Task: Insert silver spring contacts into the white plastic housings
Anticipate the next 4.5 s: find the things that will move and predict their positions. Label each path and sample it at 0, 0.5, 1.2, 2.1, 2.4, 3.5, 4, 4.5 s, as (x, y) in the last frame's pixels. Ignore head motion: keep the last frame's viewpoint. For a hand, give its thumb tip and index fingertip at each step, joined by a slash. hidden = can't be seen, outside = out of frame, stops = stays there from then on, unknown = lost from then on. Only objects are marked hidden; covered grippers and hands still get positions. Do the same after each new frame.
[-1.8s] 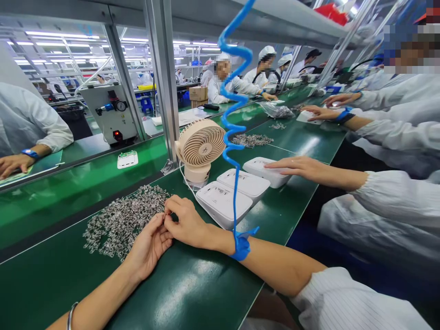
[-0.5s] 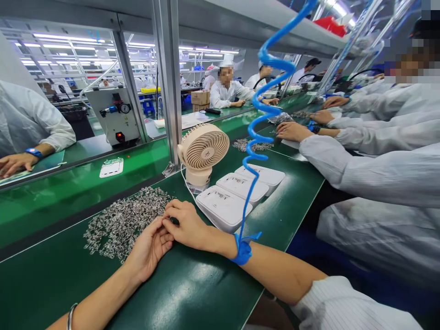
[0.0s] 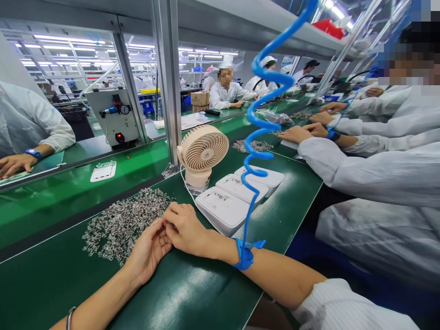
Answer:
white plastic housing: (223, 209) (223, 209) (223, 209) (226, 212) (241, 206) (208, 310) (215, 277) (210, 276)
left hand: (164, 222)/(169, 221) (165, 223)/(169, 220) (164, 222)/(168, 220) (210, 226)/(210, 203) (241, 221)/(239, 205) outside/(196, 301) (260, 309)/(242, 275) (254, 294)/(238, 265)
right hand: (168, 224)/(165, 227) (168, 226)/(164, 228) (168, 222)/(167, 225) (248, 202)/(243, 203) (290, 193)/(286, 195) (259, 320)/(257, 328) (236, 253)/(237, 255) (229, 247)/(229, 255)

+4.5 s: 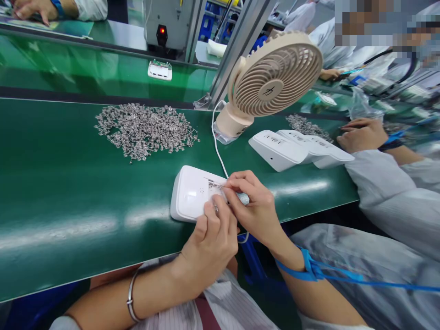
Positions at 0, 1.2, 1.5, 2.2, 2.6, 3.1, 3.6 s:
white plastic housing: (201, 195) (200, 194) (199, 195) outside outside stops
white plastic housing: (276, 150) (276, 150) (276, 150) (274, 153) (210, 201) (173, 208) (183, 208)
silver spring contact: hidden hidden hidden hidden hidden (194, 136) (205, 168)
left hand: (229, 225)/(228, 202) (224, 223)/(227, 199) (223, 223)/(227, 196) (56, 196)/(23, 167) (183, 234)/(175, 199) (155, 236)/(151, 213) (213, 231)/(203, 203)
right hand: (229, 186)/(224, 192) (234, 197)/(220, 192) (224, 186)/(224, 185) (267, 165)/(293, 157) (230, 229)/(242, 188) (195, 134)/(194, 136) (210, 168)/(209, 173)

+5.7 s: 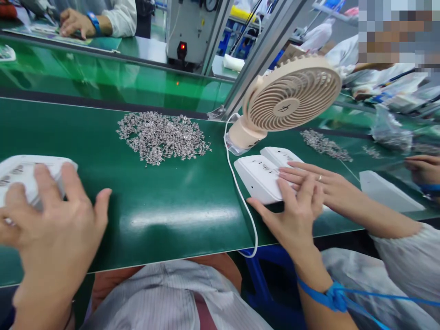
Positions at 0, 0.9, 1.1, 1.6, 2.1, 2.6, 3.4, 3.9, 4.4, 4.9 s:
white plastic housing: (36, 179) (16, 188) stops
white plastic housing: (260, 177) (177, 200) (176, 203) (224, 209) (192, 198) (190, 199) (189, 199) (182, 202) (78, 199) (71, 192)
white plastic housing: (283, 159) (283, 159) (283, 159) (283, 159) (283, 159) (283, 159) (283, 159) (283, 159) (282, 165) (281, 170)
silver spring contact: hidden hidden (209, 146) (225, 169) (223, 188) (207, 187) (206, 189) hidden hidden hidden
left hand: (112, 199)/(84, 162) (185, 227)/(169, 211) (147, 223)/(157, 207) (207, 237)/(219, 214) (219, 230)/(211, 206) (220, 225)/(213, 206) (215, 223)/(213, 201) (199, 225)/(200, 202) (165, 205)/(158, 180) (162, 204)/(149, 176)
right hand: (251, 196)/(276, 178) (216, 153)/(212, 147) (212, 147)/(206, 148) (230, 168)/(227, 166) (228, 188)/(224, 192) (213, 185)/(208, 190) (219, 197)/(207, 193) (225, 178)/(230, 170) unknown

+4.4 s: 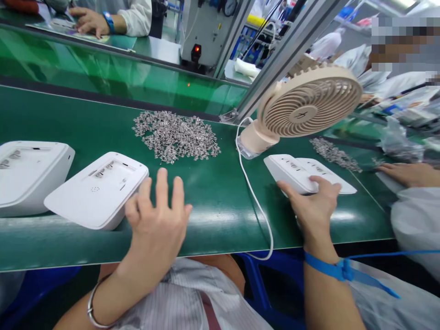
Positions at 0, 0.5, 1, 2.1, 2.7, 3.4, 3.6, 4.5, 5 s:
white plastic housing: (98, 190) (88, 184) (28, 165) stops
white plastic housing: (294, 174) (295, 175) (168, 197) (177, 213) (188, 208) (188, 207) (188, 206) (114, 189) (81, 189)
white plastic housing: (329, 176) (329, 176) (329, 176) (329, 176) (329, 176) (329, 176) (329, 176) (329, 176) (285, 182)
left hand: (180, 202)/(174, 177) (175, 201)/(165, 173) (199, 234)/(181, 223) (210, 249)/(191, 216) (223, 231)/(204, 202) (224, 228)/(206, 199) (226, 228)/(206, 199) (157, 189)/(133, 181) (179, 206)/(171, 169)

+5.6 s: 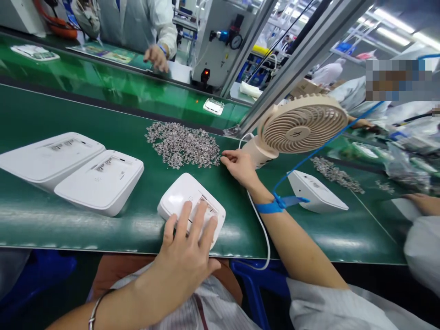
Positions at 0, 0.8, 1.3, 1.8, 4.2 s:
white plastic housing: (191, 210) (191, 207) (189, 207) (187, 205) (94, 174)
white plastic housing: (316, 192) (316, 192) (316, 192) (316, 192) (235, 218)
left hand: (220, 251)/(213, 217) (222, 234)/(207, 207) (222, 234)/(208, 207) (223, 238)/(214, 211) (192, 227)/(197, 202)
right hand: (222, 156)/(221, 155) (220, 194)/(213, 196) (217, 199)/(213, 206) (214, 198)/(211, 204) (231, 244)/(241, 215)

